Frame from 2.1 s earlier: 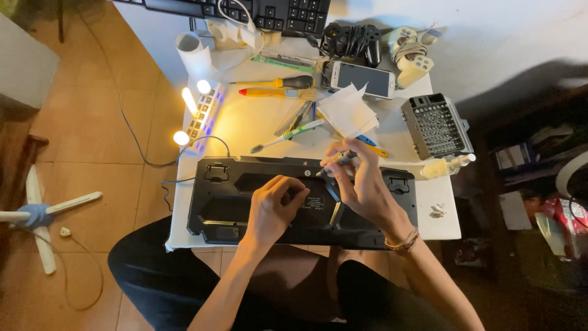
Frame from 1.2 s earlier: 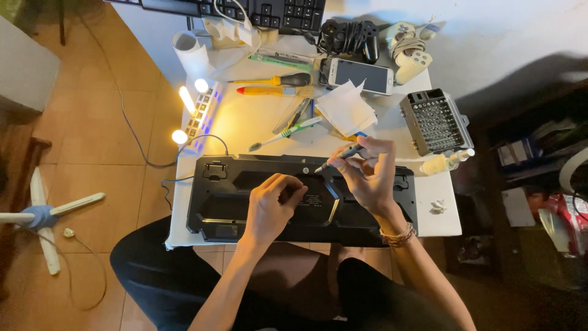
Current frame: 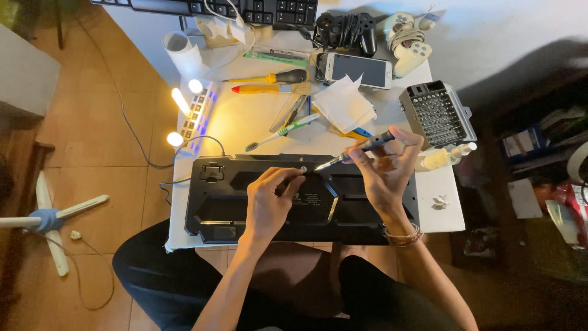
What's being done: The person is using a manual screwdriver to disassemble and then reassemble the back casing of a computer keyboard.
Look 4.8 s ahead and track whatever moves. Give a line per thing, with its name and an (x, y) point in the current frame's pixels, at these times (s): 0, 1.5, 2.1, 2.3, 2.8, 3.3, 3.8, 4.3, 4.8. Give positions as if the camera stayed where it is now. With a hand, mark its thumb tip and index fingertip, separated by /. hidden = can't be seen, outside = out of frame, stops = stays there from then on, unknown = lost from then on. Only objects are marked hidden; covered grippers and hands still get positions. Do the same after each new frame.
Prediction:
gray precision screwdriver: (356, 150) (327, 161) (346, 152) (342, 155) (333, 165) (359, 159) (346, 157) (331, 160) (326, 161)
left hand: (301, 179)/(303, 172) (300, 182)/(299, 178) (304, 183)/(300, 180) (304, 185)/(300, 180) (305, 185)/(302, 182) (314, 182)/(310, 168) (304, 182)/(302, 171) stops
right hand: (353, 148)/(389, 130) (313, 167)/(330, 152) (345, 155)/(380, 129) (339, 157)/(373, 130) (327, 171)/(356, 141) (356, 166)/(390, 145) (339, 162)/(369, 145) (324, 165)/(347, 147) (318, 166)/(332, 153)

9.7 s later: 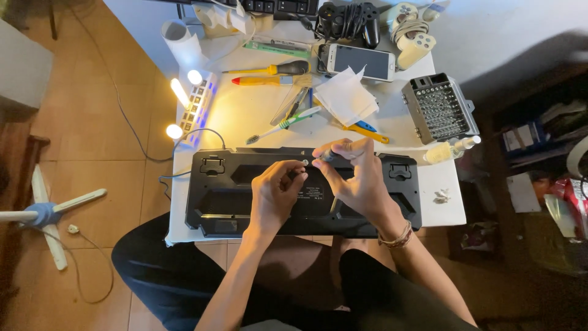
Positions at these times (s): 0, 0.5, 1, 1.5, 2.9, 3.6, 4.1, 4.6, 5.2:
gray precision screwdriver: (326, 155) (327, 154) (328, 152) (322, 154) (327, 154) (326, 154) (343, 148) (354, 157) (351, 161)
left hand: (303, 175)/(303, 167) (303, 175)/(304, 166) (304, 174)/(303, 165) (303, 175)/(303, 167) (306, 182)/(309, 174) (310, 184)/(311, 180) (306, 182)/(306, 178) (311, 192)/(305, 188) (309, 202)/(303, 197)
right hand: (316, 160)/(335, 150) (322, 162)/(338, 147) (319, 160)/(337, 145) (310, 161)/(324, 150) (312, 160)/(334, 150) (319, 162)/(336, 149) (330, 152)/(364, 130) (360, 156)/(385, 129) (356, 163)/(384, 134)

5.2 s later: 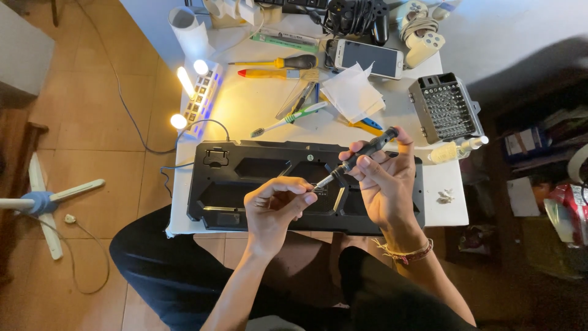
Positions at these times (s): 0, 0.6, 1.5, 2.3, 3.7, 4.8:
gray precision screwdriver: (357, 157) (352, 160) (342, 159) (302, 167) (271, 176) (263, 183)
tiny metal screw: (312, 189) (306, 188) (292, 178) (266, 181) hidden hidden
left hand: (314, 197)/(308, 191) (307, 197)/(301, 191) (231, 174)/(228, 172) (224, 169)/(225, 177) (252, 179)/(251, 170) (265, 189)/(261, 167)
right hand: (363, 159)/(392, 131) (356, 160)/(386, 135) (341, 160)/(383, 139) (292, 176)/(325, 152) (261, 182)/(271, 169) (254, 193)/(261, 187)

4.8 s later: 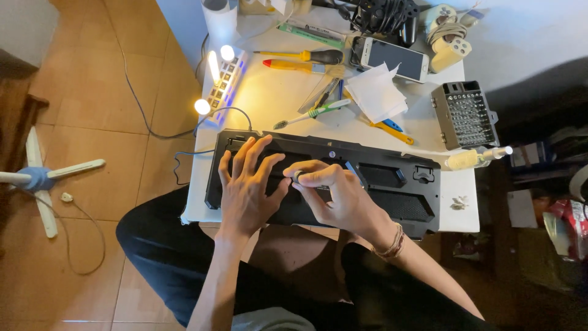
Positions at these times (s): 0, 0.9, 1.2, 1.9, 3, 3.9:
gray precision screwdriver: (300, 176) (310, 173) (305, 172) (306, 174) (307, 172) (310, 167)
left hand: (287, 182)/(285, 159) (288, 181)/(282, 154) (189, 154)/(196, 142) (198, 156)/(210, 146) (208, 153)/(223, 147) (211, 157)/(223, 150)
right hand: (288, 185)/(298, 179) (297, 180)/(314, 170) (299, 180)/(312, 172) (297, 184)/(312, 175) (303, 185)/(317, 172) (307, 183)/(325, 162)

